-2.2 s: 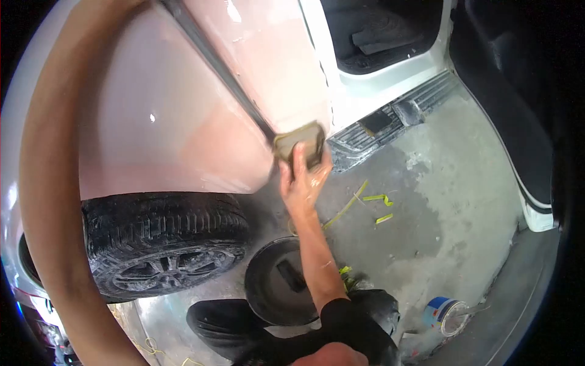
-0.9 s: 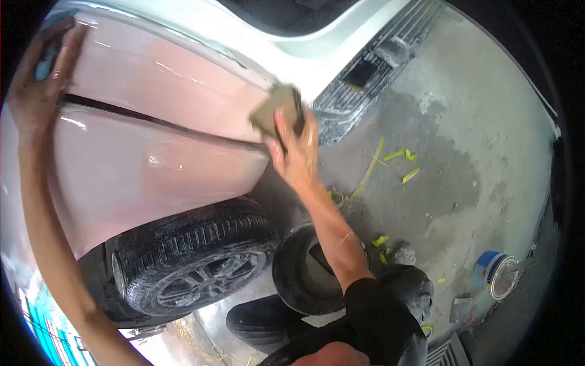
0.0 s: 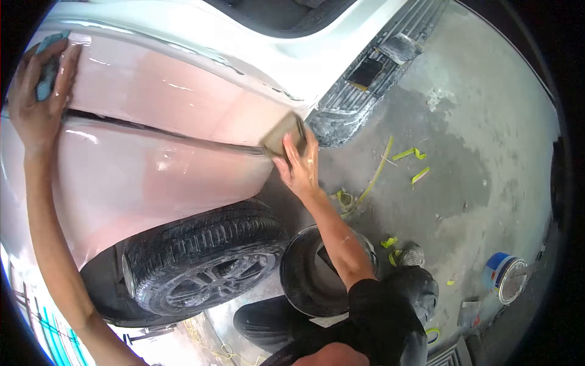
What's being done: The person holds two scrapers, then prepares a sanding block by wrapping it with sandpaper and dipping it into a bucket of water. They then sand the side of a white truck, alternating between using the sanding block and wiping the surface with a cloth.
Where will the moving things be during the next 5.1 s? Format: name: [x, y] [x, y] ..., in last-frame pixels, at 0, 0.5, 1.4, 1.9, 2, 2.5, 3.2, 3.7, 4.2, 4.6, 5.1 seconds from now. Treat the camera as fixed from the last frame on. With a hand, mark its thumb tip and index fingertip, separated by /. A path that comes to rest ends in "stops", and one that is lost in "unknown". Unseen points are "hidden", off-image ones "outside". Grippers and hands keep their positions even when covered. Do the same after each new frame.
sanding block wrapped in sandpaper: [284, 137] [288, 120] [268, 118] [265, 104] [282, 127] [270, 115] [259, 107] [237, 138] [244, 125] [265, 107] [230, 143]
blue cloth: [48, 71] [40, 87] [53, 84] hidden hidden hidden [53, 68] stops
left hand: [55, 65]/[56, 42] [80, 63]/[78, 41] [69, 51]/[54, 59] [69, 56]/[52, 67] [68, 52]/[51, 65] [67, 47]/[50, 63] [59, 48]/[45, 66] [62, 35]/[48, 51] [65, 31]/[53, 50] [65, 34]/[53, 52] [60, 36]/[50, 53]
right hand: [272, 155]/[281, 131] [279, 147]/[292, 114] [262, 147]/[263, 114] [267, 137]/[260, 102] [278, 145]/[278, 115] [261, 138]/[273, 102] [240, 133]/[255, 98] [231, 151]/[243, 120] [229, 150]/[239, 121] [235, 134]/[257, 101] [226, 160]/[228, 133]

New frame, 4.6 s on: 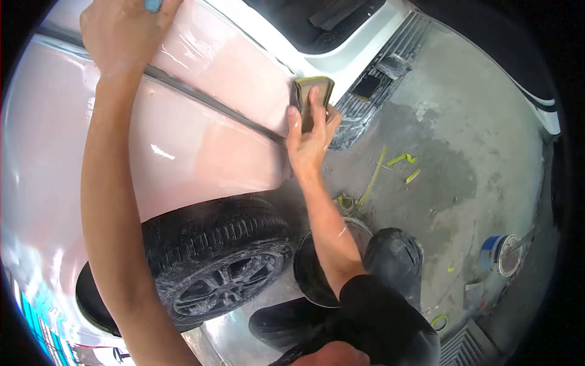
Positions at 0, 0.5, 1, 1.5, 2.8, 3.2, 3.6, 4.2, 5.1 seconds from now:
sanding block wrapped in sandpaper: [312, 100] [280, 126] [313, 88] [277, 127] [315, 83] [301, 104] [318, 119] [302, 104] [286, 130]
right hand: [284, 119]/[306, 95] [271, 143]/[281, 117] [289, 114]/[308, 86] [269, 142]/[278, 114] [294, 111]/[313, 82] [294, 133]/[302, 107] [302, 133]/[314, 110] [291, 127]/[307, 100] [275, 144]/[285, 117]

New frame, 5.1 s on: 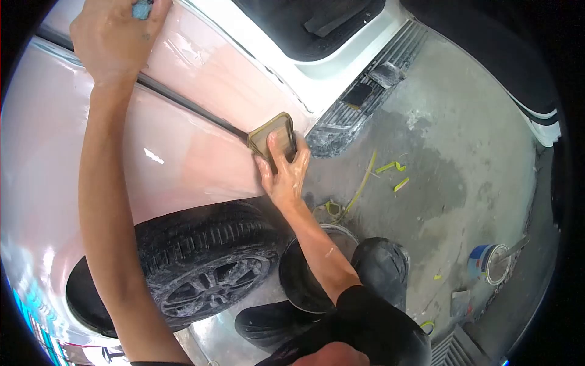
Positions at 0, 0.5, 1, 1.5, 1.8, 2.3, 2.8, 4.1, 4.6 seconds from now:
sanding block wrapped in sandpaper: [272, 139] [268, 131] [263, 143] [304, 100] [294, 107] [278, 125] [279, 124] [279, 136] [290, 131]
left hand: outside outside/[142, 8] outside/[142, 6] outside/[143, 7] outside/[144, 9] outside/[140, 10] outside outside/[144, 5] outside/[143, 2]
right hand: [262, 153]/[272, 127] [254, 150]/[266, 124] [251, 155]/[266, 129] [278, 116]/[304, 92] [271, 127]/[294, 100] [263, 141]/[284, 113] [268, 136]/[288, 109] [268, 145]/[286, 118] [277, 147]/[290, 121]

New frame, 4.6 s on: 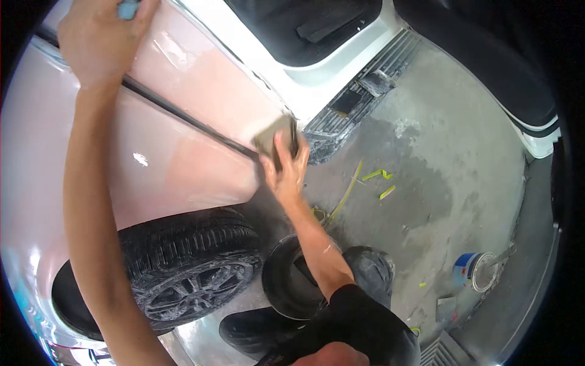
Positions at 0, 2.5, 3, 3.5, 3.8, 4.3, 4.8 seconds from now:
sanding block wrapped in sandpaper: [276, 139] [254, 142] [272, 154] [272, 147] [273, 147] [278, 127] [265, 138]
left hand: outside/[131, 1] outside/[132, 8] outside/[129, 5] outside outside stops
right hand: [261, 154]/[276, 129] [242, 160]/[248, 135] [255, 167]/[268, 146] [258, 164]/[271, 142] [258, 160]/[274, 137] [257, 141]/[284, 117] [251, 156]/[272, 130]

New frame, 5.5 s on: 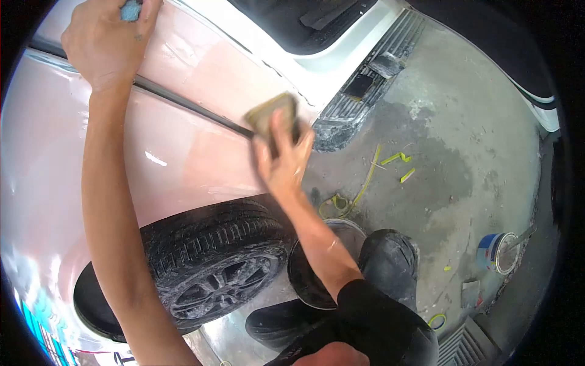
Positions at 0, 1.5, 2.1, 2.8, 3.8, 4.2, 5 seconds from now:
sanding block wrapped in sandpaper: [272, 120] [300, 97] [307, 123] [337, 173] [394, 173] [353, 182] [276, 128]
blue cloth: [131, 11] [132, 15] [127, 13] [210, 60] [345, 262] [323, 243] [136, 65]
left hand: outside outside/[131, 8] outside [208, 65]/[215, 50] [348, 267]/[351, 252] [358, 268]/[357, 258] [128, 78]/[142, 47]
right hand: [260, 141]/[277, 111] [277, 114]/[303, 84] [294, 126]/[316, 107] [347, 151]/[355, 145] [409, 146]/[406, 145] [356, 157]/[362, 151] [262, 143]/[271, 118]

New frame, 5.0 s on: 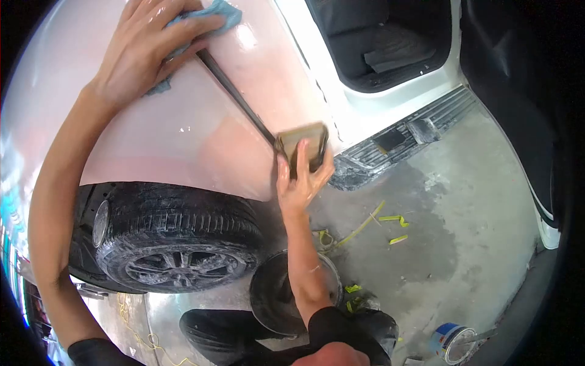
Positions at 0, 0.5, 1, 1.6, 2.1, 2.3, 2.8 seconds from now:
sanding block wrapped in sandpaper: [302, 148] [298, 154] [292, 145] [319, 136] [324, 139] [304, 172] [302, 158]
blue cloth: [203, 29] [203, 37] [168, 80] stops
left hand: [190, 37]/[217, 16] [217, 44]/[220, 22] [218, 43]/[219, 22] [221, 43]/[215, 20] [221, 41]/[216, 17] [228, 44]/[222, 20] [221, 38]/[216, 15]
right hand: [282, 156]/[301, 137] [282, 163]/[294, 148] [274, 159]/[290, 141] [292, 149]/[317, 130] [298, 148]/[325, 130] [290, 177]/[307, 162] [285, 163]/[310, 145]

